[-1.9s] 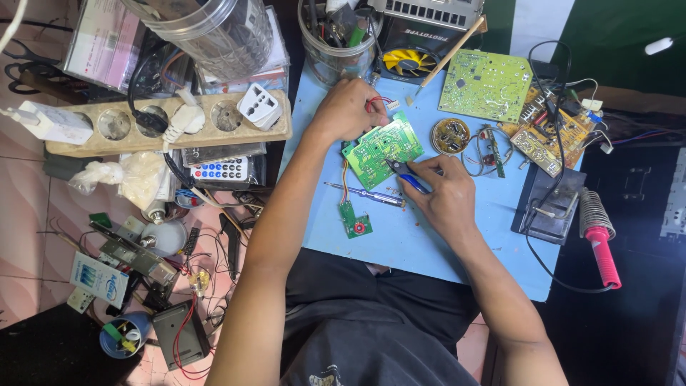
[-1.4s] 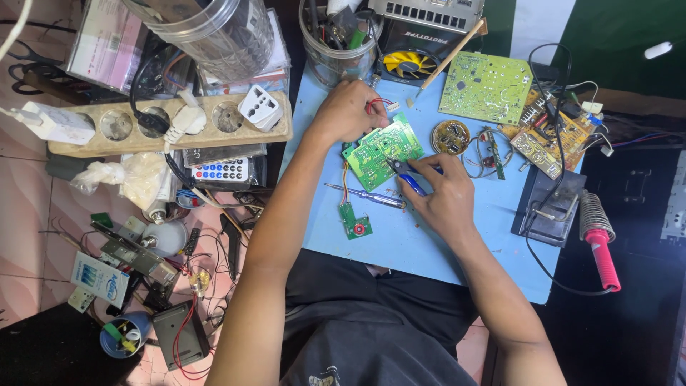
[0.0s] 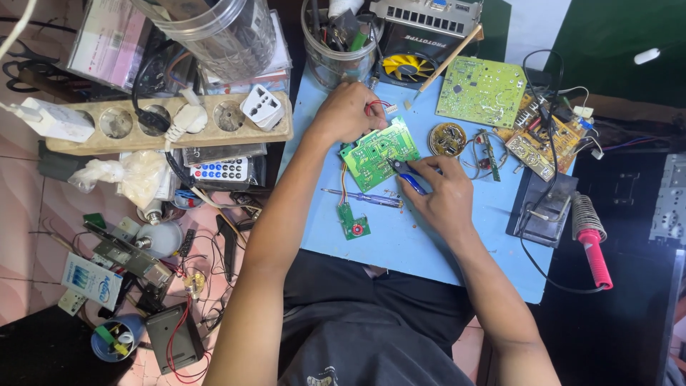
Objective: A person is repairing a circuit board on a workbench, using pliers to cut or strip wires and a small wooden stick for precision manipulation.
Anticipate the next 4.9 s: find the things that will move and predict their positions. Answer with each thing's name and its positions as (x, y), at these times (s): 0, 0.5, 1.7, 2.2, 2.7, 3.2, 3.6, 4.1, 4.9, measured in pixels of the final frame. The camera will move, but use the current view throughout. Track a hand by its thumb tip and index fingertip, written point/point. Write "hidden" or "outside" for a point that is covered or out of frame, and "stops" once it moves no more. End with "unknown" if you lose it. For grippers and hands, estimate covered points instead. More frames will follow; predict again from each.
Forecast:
blue-handled cutting pliers: (406, 175) (405, 177) (404, 178) (403, 179) (412, 177) (442, 195) stops
clear blue tester screwdriver: (364, 197) (364, 197) (364, 197) (364, 197) (364, 197) (364, 197) (364, 197) (385, 205) (379, 217)
small green board with red button: (354, 224) (354, 224) (354, 224) (354, 224) (354, 224) (354, 224) (346, 223) (352, 228) (362, 237)
left hand: (383, 126)/(383, 124) (385, 127)/(384, 125) (385, 125)/(383, 125) (386, 126)/(383, 126) (388, 128)/(388, 115) (393, 121)/(399, 99) (397, 126)/(405, 99) (397, 123)/(404, 104) (398, 130)/(407, 109)
right hand: (403, 176)/(411, 163) (402, 179)/(409, 167) (400, 182)/(406, 167) (400, 181)/(407, 168) (409, 182)/(417, 166) (437, 198)/(441, 190) (332, 222)/(331, 213) (335, 208)/(324, 206) (453, 126)/(462, 123)

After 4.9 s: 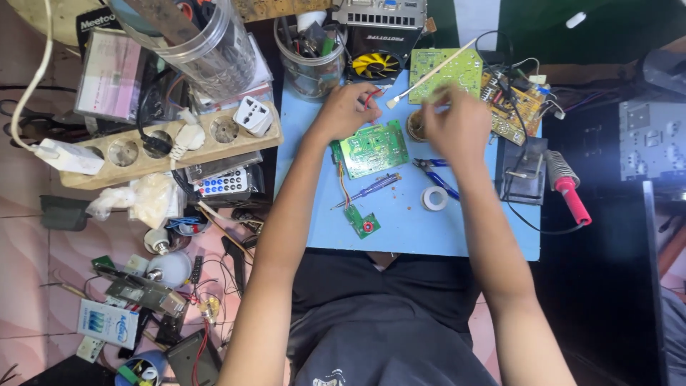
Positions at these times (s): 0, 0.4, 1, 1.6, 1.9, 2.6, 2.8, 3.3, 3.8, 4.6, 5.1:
green circuit board with wires: (373, 149) (372, 149) (375, 148) (379, 146) (378, 151) (378, 151) (378, 151) (377, 147) (378, 165) (381, 148) (408, 143)
thin wooden-handled brush: (433, 71) (432, 71) (453, 70) (427, 85) (380, 104) (384, 95) (418, 103) (427, 104) (431, 119) (425, 152) (425, 123)
left hand: (378, 117)/(382, 98) (383, 108)/(383, 100) (388, 105)/(389, 92) (387, 104)/(396, 83) (392, 78)/(414, 69) (397, 76)/(408, 82) (388, 71)/(396, 82) (376, 125)/(380, 115) (383, 126)/(381, 113) (385, 95)/(390, 89) (561, 84)/(560, 83)
right hand: (425, 104)/(432, 100) (429, 75)/(435, 68) (441, 78)/(445, 47) (418, 90)/(411, 77) (372, 107)/(358, 109) (372, 104)/(361, 111) (404, 95)/(381, 105) (407, 107)/(404, 118) (406, 122)/(404, 135) (400, 142)/(398, 153) (412, 131)/(415, 157)

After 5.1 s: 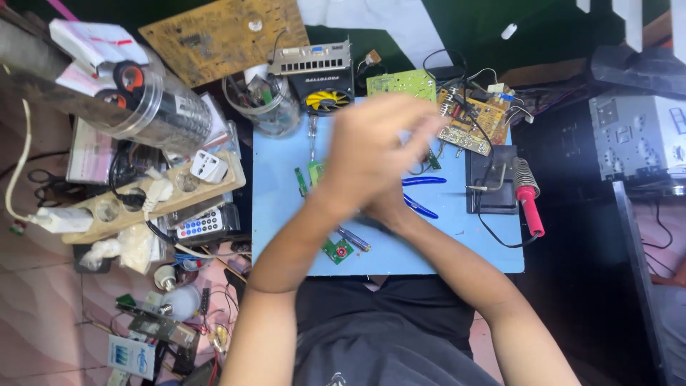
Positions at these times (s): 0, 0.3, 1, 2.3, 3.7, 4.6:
thin wooden-handled brush: (362, 155) (359, 138) hidden (412, 151) (462, 132) (465, 131)
yellow circuit board with heatsink: (469, 117) (479, 124) (478, 121) (431, 90) hidden (520, 26)
left hand: (438, 117)/(439, 115) (471, 84)/(472, 89) (473, 98)/(473, 95) (434, 58)/(443, 59) (443, 78)/(486, 48) (484, 52)/(482, 26)
right hand: (353, 163)/(362, 185) (354, 156)/(362, 179) (350, 161)/(362, 181) (395, 153)/(398, 183) (455, 111)/(464, 77) (456, 118)/(473, 87)

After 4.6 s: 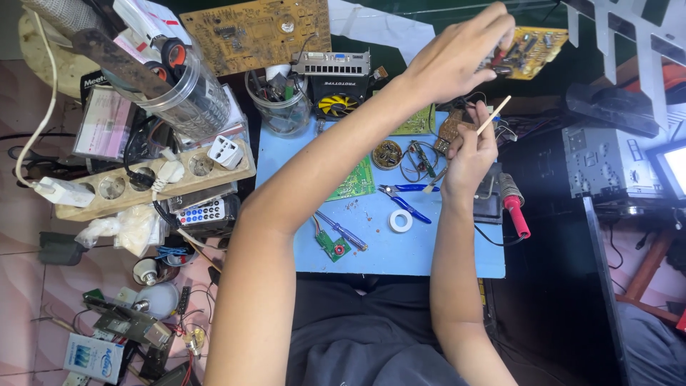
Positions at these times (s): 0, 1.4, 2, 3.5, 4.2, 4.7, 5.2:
thin wooden-handled brush: (469, 140) (488, 131) (485, 131) (463, 123) (405, 97) (382, 123) (392, 121)
yellow circuit board with heatsink: (525, 54) (496, 36) (516, 27) (436, 76) (354, 149) (356, 154) (362, 155)
left hand: (494, 73)/(498, 49) (479, 64)/(479, 22) (496, 56)/(500, 16) (423, 96)/(428, 37) (376, 117)/(372, 105) (376, 124)/(374, 115) (378, 123)/(373, 114)
right hand: (464, 128)/(479, 103) (514, 105)/(529, 84) (501, 110)/(518, 86) (470, 104)/(458, 102) (389, 100)/(388, 103) (370, 127)/(364, 125) (383, 127)/(374, 124)

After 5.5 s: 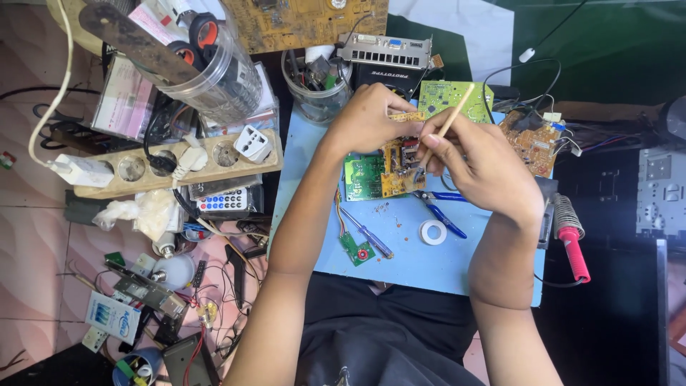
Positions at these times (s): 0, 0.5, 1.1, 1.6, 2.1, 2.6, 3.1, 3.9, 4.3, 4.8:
thin wooden-handled brush: (445, 130) (452, 125) (459, 112) (477, 126) (504, 117) (558, 107) (491, 112) (489, 95) (475, 94) (461, 99)
yellow circuit board with heatsink: (403, 160) (402, 154) (407, 151) (406, 158) (403, 135) (416, 133) (414, 131) (413, 117) stops
left hand: (427, 131)/(420, 118) (421, 120)/(415, 106) (422, 112)/(420, 100) (422, 114)/(422, 103) (419, 149)/(418, 128) (430, 142)/(429, 123) (419, 140)/(421, 121) (408, 131)/(411, 110) (403, 130)/(407, 110) (403, 129)/(406, 108)
right hand: (431, 135)/(420, 137) (440, 123)/(428, 130) (441, 110)/(431, 118) (456, 120)/(442, 129) (479, 118)/(471, 126) (540, 91)/(522, 101) (473, 101)/(465, 113) (476, 83)/(461, 99) (460, 84)/(448, 98) (440, 91)/(436, 105)

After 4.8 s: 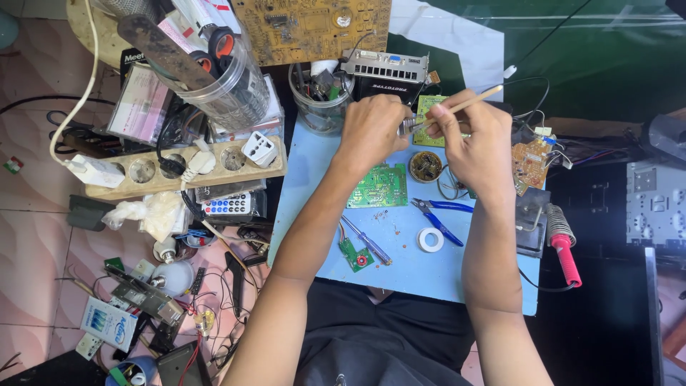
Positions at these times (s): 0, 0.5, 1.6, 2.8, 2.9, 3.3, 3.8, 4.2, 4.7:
thin wooden-handled brush: (456, 108) (460, 106) (457, 109) (470, 108) (475, 107) (465, 110) (482, 110) (465, 118) (462, 117)
left hand: (402, 138)/(405, 119) (403, 138)/(405, 118) (390, 139)/(410, 115) (387, 139)/(409, 117) (388, 139)/(410, 117) (388, 138)/(409, 114) (402, 138)/(420, 114) (409, 133)/(428, 112) (406, 133)/(426, 113)
right hand: (436, 101)/(432, 114) (442, 97)/(435, 107) (442, 103)/(437, 114) (459, 96)/(449, 112) (466, 96)/(453, 110) (450, 98)/(441, 111) (471, 98)/(454, 109) (442, 108)/(436, 120) (442, 104)/(433, 114)

